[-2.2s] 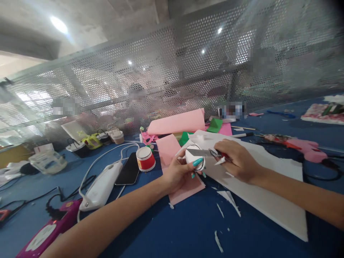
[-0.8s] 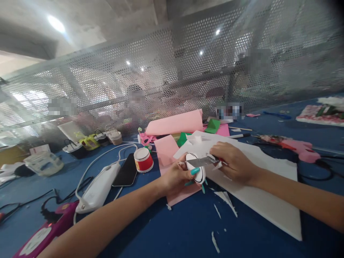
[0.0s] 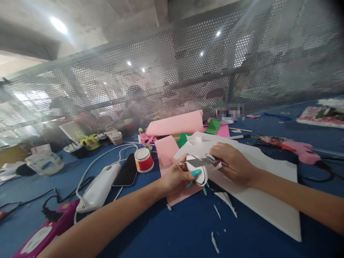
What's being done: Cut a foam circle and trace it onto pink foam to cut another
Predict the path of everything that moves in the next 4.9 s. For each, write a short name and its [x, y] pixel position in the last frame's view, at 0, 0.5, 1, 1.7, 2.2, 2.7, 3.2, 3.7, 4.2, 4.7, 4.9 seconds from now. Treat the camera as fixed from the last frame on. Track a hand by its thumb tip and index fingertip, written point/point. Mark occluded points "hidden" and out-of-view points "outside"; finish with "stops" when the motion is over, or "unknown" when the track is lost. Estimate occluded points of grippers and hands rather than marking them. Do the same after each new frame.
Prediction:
white foam circle with black outline: [197, 170] [206, 173] [194, 159] [190, 154] [191, 155] [194, 161] [203, 173] [196, 163] [195, 162] [197, 165] [197, 165]
red and black utility knife: [218, 159] [219, 156] [216, 148] [218, 147] [216, 149] [216, 154] [216, 158] [218, 153] [217, 155] stops
left hand: [202, 174]/[198, 163] [207, 180]/[204, 165] [200, 165]/[193, 150] [194, 158]/[184, 148] [194, 159]/[186, 148] [198, 164]/[192, 151] [207, 180]/[200, 164] [200, 167]/[194, 155] [200, 166]/[193, 154] [201, 170]/[195, 159] [200, 171]/[195, 159]
right hand: [212, 162]/[216, 164] [212, 158]/[213, 160] [217, 152]/[212, 149] [215, 150]/[214, 148] [216, 151]/[212, 150] [211, 154]/[208, 156] [209, 157]/[210, 161] [213, 153]/[211, 156] [212, 154]/[208, 155] [212, 155]/[208, 156] [211, 155]/[208, 158]

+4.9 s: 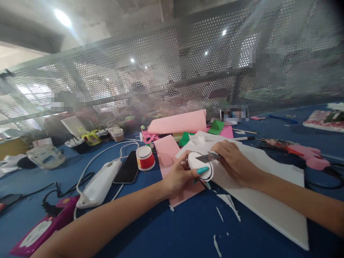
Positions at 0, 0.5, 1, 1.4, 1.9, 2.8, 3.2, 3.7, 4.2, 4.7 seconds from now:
white foam circle with black outline: [201, 166] [203, 170] [201, 168] [203, 170] [203, 169] [201, 170] [203, 173] [202, 173] [212, 182] [202, 169]
red and black utility knife: [220, 157] [219, 160] [220, 158] [220, 160] [219, 155] [219, 162] [219, 163] [220, 164] [217, 166] [221, 158]
left hand: [204, 172]/[199, 160] [208, 174]/[200, 163] [205, 172]/[197, 162] [208, 173]/[200, 164] [205, 173]/[202, 160] [207, 175]/[199, 163] [209, 179]/[199, 166] [205, 178]/[197, 168] [214, 186]/[205, 174] [206, 173]/[194, 159]
right hand: [215, 156]/[212, 159] [213, 158]/[212, 163] [214, 157]/[212, 160] [214, 159]/[211, 162] [213, 156]/[212, 157] [211, 159]/[213, 163] [211, 160]/[213, 166] [211, 161]/[212, 165] [208, 165]/[211, 169] [215, 156]/[213, 159]

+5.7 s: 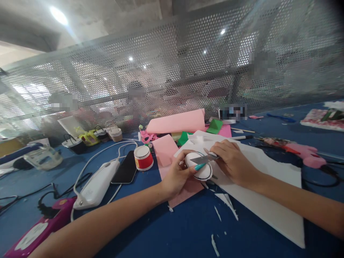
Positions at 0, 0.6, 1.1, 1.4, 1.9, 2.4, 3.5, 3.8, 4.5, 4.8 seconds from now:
white foam circle with black outline: [198, 166] [201, 171] [202, 172] [200, 168] [200, 170] [207, 178] [185, 151] [184, 149] [178, 150] [177, 151]
red and black utility knife: [218, 157] [218, 158] [218, 159] [217, 159] [218, 159] [216, 162] [227, 163] [223, 163] stops
left hand: [202, 167]/[195, 157] [204, 173]/[199, 164] [206, 174]/[199, 165] [203, 170]/[196, 163] [203, 171]/[196, 164] [210, 180]/[203, 171] [189, 153]/[192, 148] [183, 152]/[195, 148] [174, 152]/[188, 143] [163, 138]/[186, 142]
right hand: [211, 156]/[209, 158] [210, 157]/[211, 160] [210, 157]/[212, 162] [209, 157]/[212, 163] [210, 156]/[212, 162] [210, 159]/[211, 165] [210, 144]/[210, 150] [212, 146]/[207, 151] [212, 145]/[207, 153] [211, 146]/[207, 155]

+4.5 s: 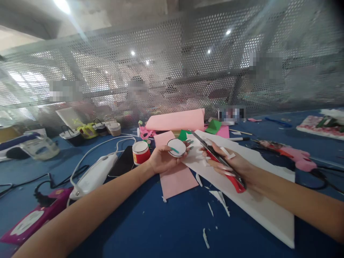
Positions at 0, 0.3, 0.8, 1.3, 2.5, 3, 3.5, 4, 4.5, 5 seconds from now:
white foam circle with black outline: [176, 148] [175, 148] [177, 150] [180, 151] [184, 156] [181, 150] [183, 151] [186, 154] stops
red and black utility knife: [220, 161] [220, 161] [217, 170] [220, 170] [223, 173] [221, 169] [220, 173] [219, 175] [218, 172] [221, 174]
left hand: [172, 149]/[186, 140] [162, 135]/[185, 140] [159, 138]/[191, 144] [162, 138]/[191, 144] [170, 142]/[194, 148] [185, 153]/[187, 143] [189, 155]/[191, 149] [196, 162]/[195, 158] [194, 158]/[193, 152] [196, 162]/[195, 156]
right hand: [209, 144]/[204, 152] [208, 145]/[204, 154] [204, 151]/[208, 169] [206, 149]/[208, 168] [204, 152]/[213, 169] [207, 148]/[212, 166] [205, 150]/[210, 171] [203, 151]/[208, 171] [204, 151]/[209, 172] [204, 151]/[211, 170]

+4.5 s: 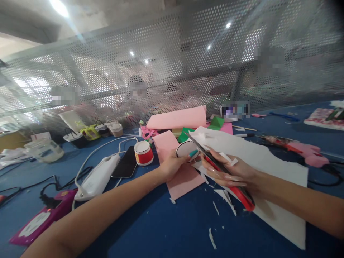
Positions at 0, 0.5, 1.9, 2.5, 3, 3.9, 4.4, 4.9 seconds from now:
red and black utility knife: [223, 170] [226, 172] [224, 163] [222, 167] stops
left hand: [197, 156]/[196, 150] [199, 160]/[198, 154] [191, 150]/[183, 142] [193, 153]/[188, 142] [194, 152]/[185, 146] [190, 152]/[189, 141] [190, 157]/[191, 147] [193, 156]/[187, 146]
right hand: [207, 149]/[213, 170] [207, 149]/[215, 169] [212, 144]/[214, 158] [208, 147]/[215, 167] stops

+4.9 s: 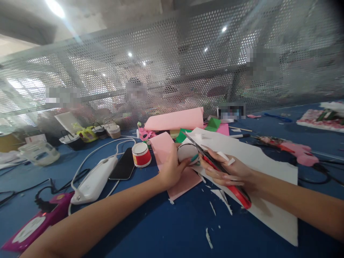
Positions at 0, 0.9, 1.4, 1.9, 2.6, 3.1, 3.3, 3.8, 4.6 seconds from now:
left hand: [190, 157]/[184, 147] [185, 155]/[181, 149] [188, 155]/[182, 151] [188, 157]/[184, 151] [185, 157]/[185, 151] [185, 158]/[184, 152] [187, 158]/[185, 151] [184, 155]/[183, 150] [185, 158]/[185, 154]

